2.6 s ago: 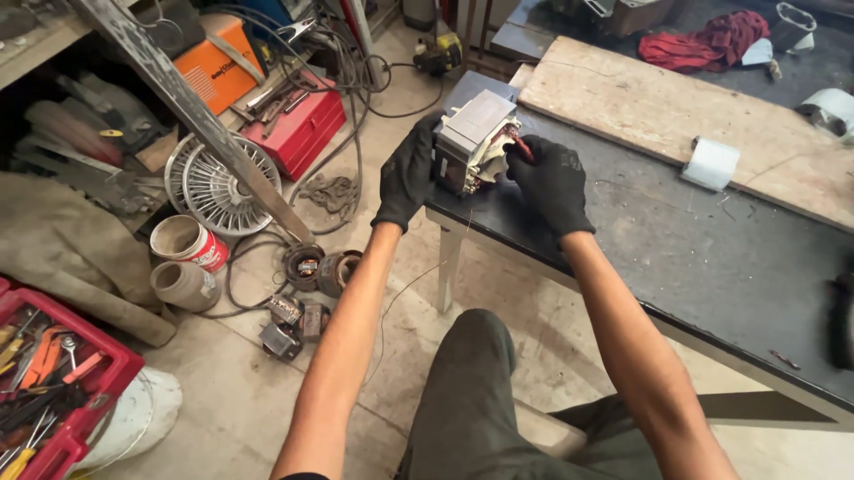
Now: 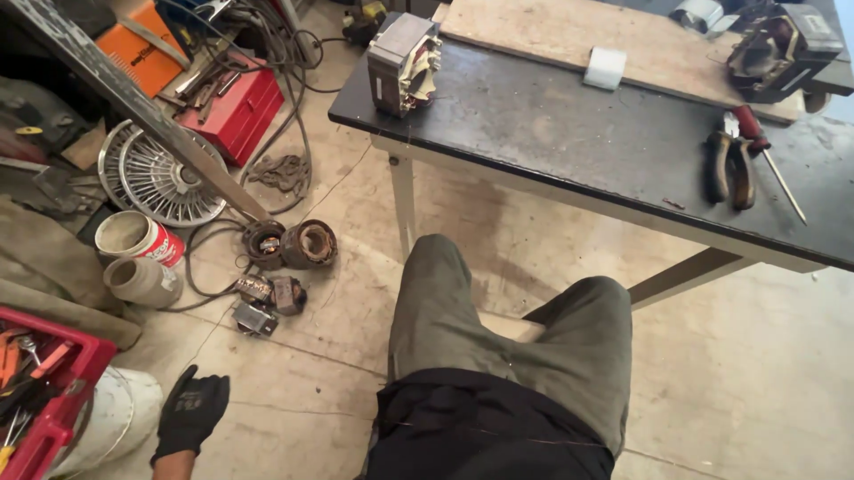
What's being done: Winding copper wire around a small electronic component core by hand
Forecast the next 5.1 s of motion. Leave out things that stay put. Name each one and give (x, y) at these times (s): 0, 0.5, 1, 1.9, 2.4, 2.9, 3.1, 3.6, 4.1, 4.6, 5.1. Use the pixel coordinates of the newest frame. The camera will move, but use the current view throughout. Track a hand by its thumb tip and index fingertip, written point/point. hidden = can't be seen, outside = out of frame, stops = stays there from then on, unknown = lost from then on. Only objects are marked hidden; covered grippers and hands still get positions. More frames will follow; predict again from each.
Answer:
spindle-shaped copper wire coil: hidden hidden (723, 288) (615, 270) (595, 291) (588, 299) (581, 287) (580, 293) (574, 290) (569, 287) (584, 283)
left hand: (224, 385)/(216, 392) (242, 353)/(242, 348) (444, 314)/(445, 288) (587, 288)/(602, 272) (591, 300)/(599, 289) (592, 303)/(601, 295) (589, 303)/(592, 289) (591, 306)/(591, 290) (588, 307)/(586, 287) (581, 307)/(584, 287) (580, 291)/(580, 286)

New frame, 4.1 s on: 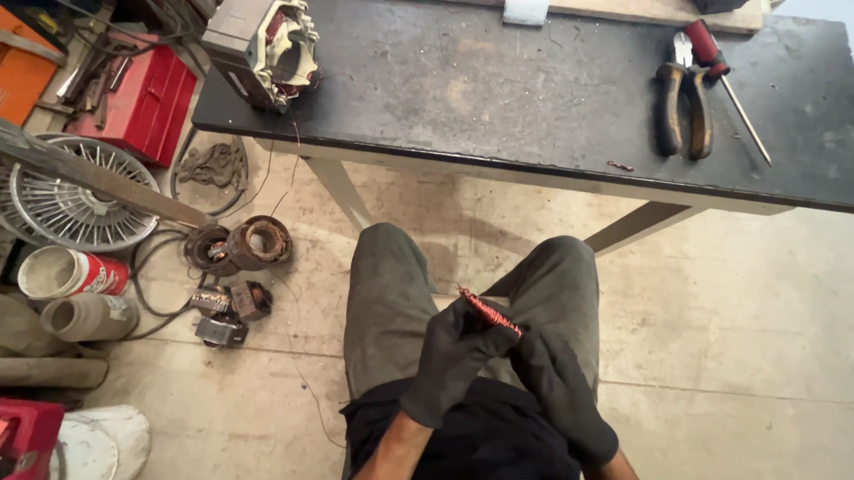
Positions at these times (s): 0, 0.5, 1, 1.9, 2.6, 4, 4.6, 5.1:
spindle-shaped copper wire coil: (494, 315) (489, 311) (503, 306) (500, 320) (493, 298) (484, 302) stops
left hand: (508, 338)/(506, 311) (501, 337)/(505, 310) (495, 322)/(496, 313) (497, 337)/(511, 313) (493, 322)/(503, 303) (495, 327)/(501, 306) (494, 322)/(504, 306) (488, 319)/(499, 302)
right hand: (529, 343)/(507, 353) (526, 338)/(510, 356) (513, 349)/(509, 353) (516, 339)/(533, 370) (507, 353)/(500, 318) (516, 327)/(486, 318) (518, 337)/(504, 354) (504, 340)/(498, 341)

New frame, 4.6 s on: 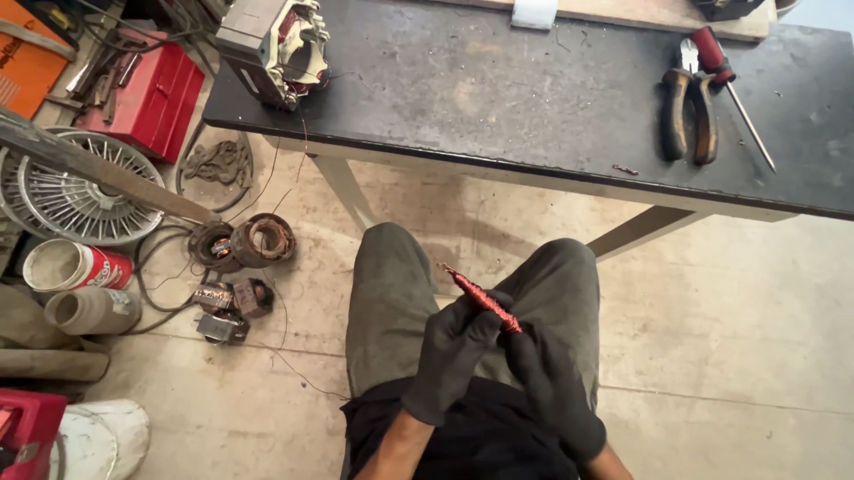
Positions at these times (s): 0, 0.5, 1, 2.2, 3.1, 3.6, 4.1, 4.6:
right hand: (523, 339)/(508, 355) (508, 341)/(503, 342) (520, 339)/(509, 354) (520, 353)/(545, 371) (527, 333)/(519, 362) (525, 344)/(526, 366) (530, 327)/(538, 378) (528, 352)/(544, 368)

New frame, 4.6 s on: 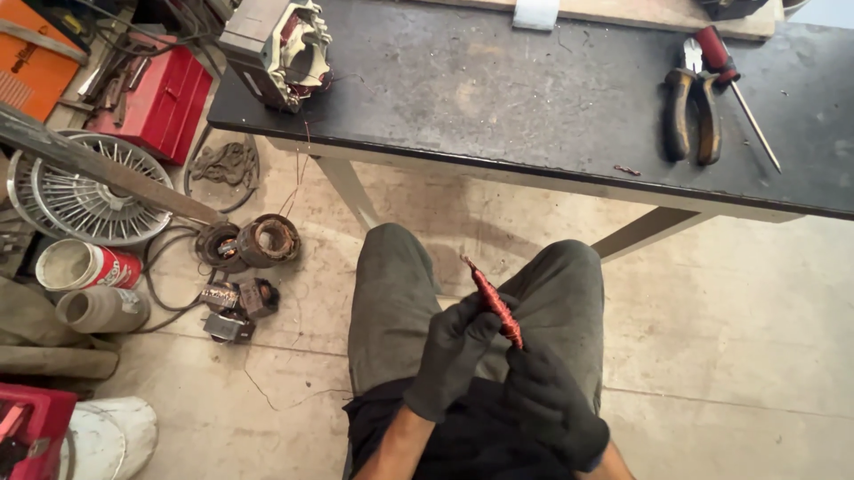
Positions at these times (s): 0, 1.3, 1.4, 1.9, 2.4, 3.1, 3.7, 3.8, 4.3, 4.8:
spindle-shaped copper wire coil: (496, 307) (487, 304) (490, 304) (491, 308) (480, 303) (483, 302) (480, 316) (479, 323) (478, 341) (468, 347)
left hand: (497, 323)/(509, 302) (492, 313)/(504, 299) (493, 315)/(505, 299) (494, 320)/(508, 302) (482, 316)/(495, 302) (483, 316)/(493, 302) (477, 328)/(490, 306) (479, 336)/(492, 314) (476, 353)/(493, 332) (463, 356)/(477, 336)
right hand: (529, 355)/(544, 371) (525, 340)/(514, 369) (529, 333)/(531, 380) (526, 353)/(508, 359) (518, 346)/(507, 351) (514, 351)/(507, 366) (520, 351)/(522, 398) (520, 356)/(528, 406) (539, 407)/(549, 421) (518, 400)/(537, 431)

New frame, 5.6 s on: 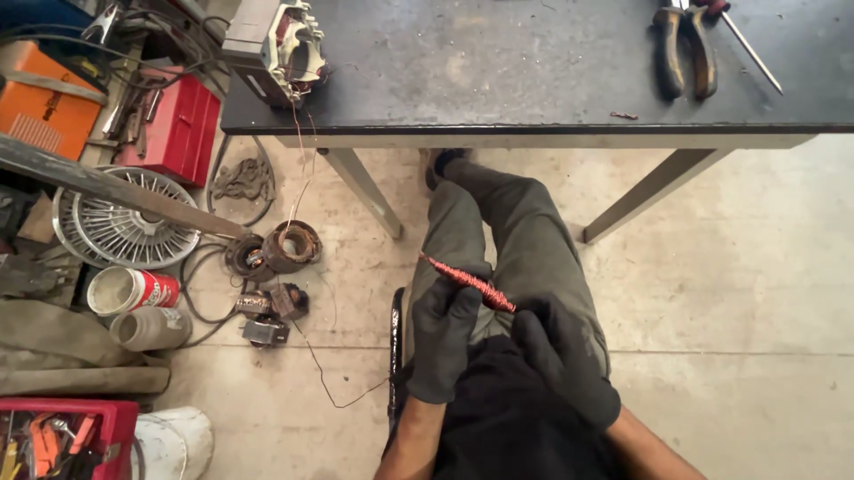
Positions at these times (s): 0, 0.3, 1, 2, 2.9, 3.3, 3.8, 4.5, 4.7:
right hand: (523, 320)/(515, 320) (507, 325)/(507, 310) (512, 328)/(507, 315) (532, 331)/(560, 355) (521, 322)/(513, 329) (526, 314)/(526, 339) (524, 318)/(534, 344) (521, 319)/(510, 328) (515, 323)/(509, 327)

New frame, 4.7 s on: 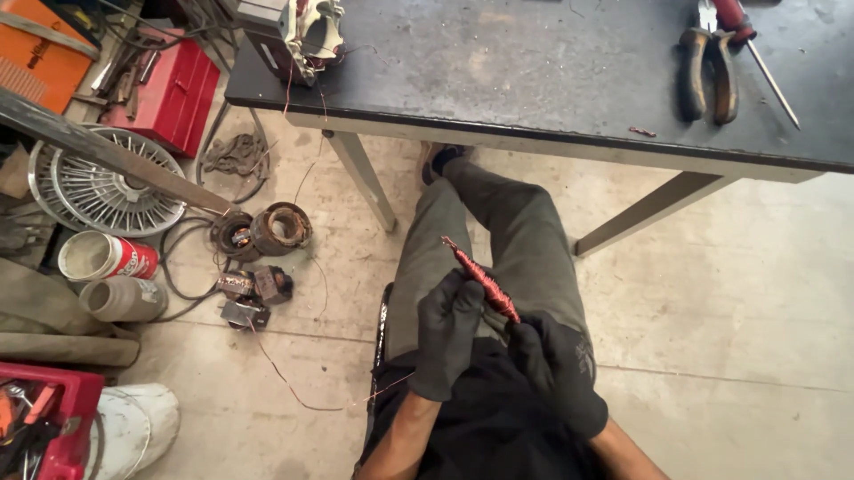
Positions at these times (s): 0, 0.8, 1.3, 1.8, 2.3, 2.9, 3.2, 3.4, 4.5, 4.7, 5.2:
spindle-shaped copper wire coil: (484, 283) (498, 298) (497, 297) (505, 299) (501, 298) (504, 303) (513, 309) (507, 305) stops
left hand: (478, 290)/(494, 283) (491, 305)/(503, 291) (492, 301)/(501, 293) (493, 307)/(505, 292) (490, 303)/(504, 292) (499, 308)/(509, 295) (507, 319)/(519, 301) (506, 311)/(517, 296) (504, 312)/(512, 307) (502, 311)/(510, 313) (503, 320)/(509, 309)
right hand: (522, 333)/(515, 337) (532, 335)/(547, 358) (537, 331)/(525, 348) (542, 351)/(557, 374) (531, 341)/(543, 363) (543, 337)/(527, 347) (551, 328)/(531, 365) (540, 330)/(514, 341) (545, 331)/(540, 359) (534, 347)/(530, 348) (535, 350)/(525, 346)

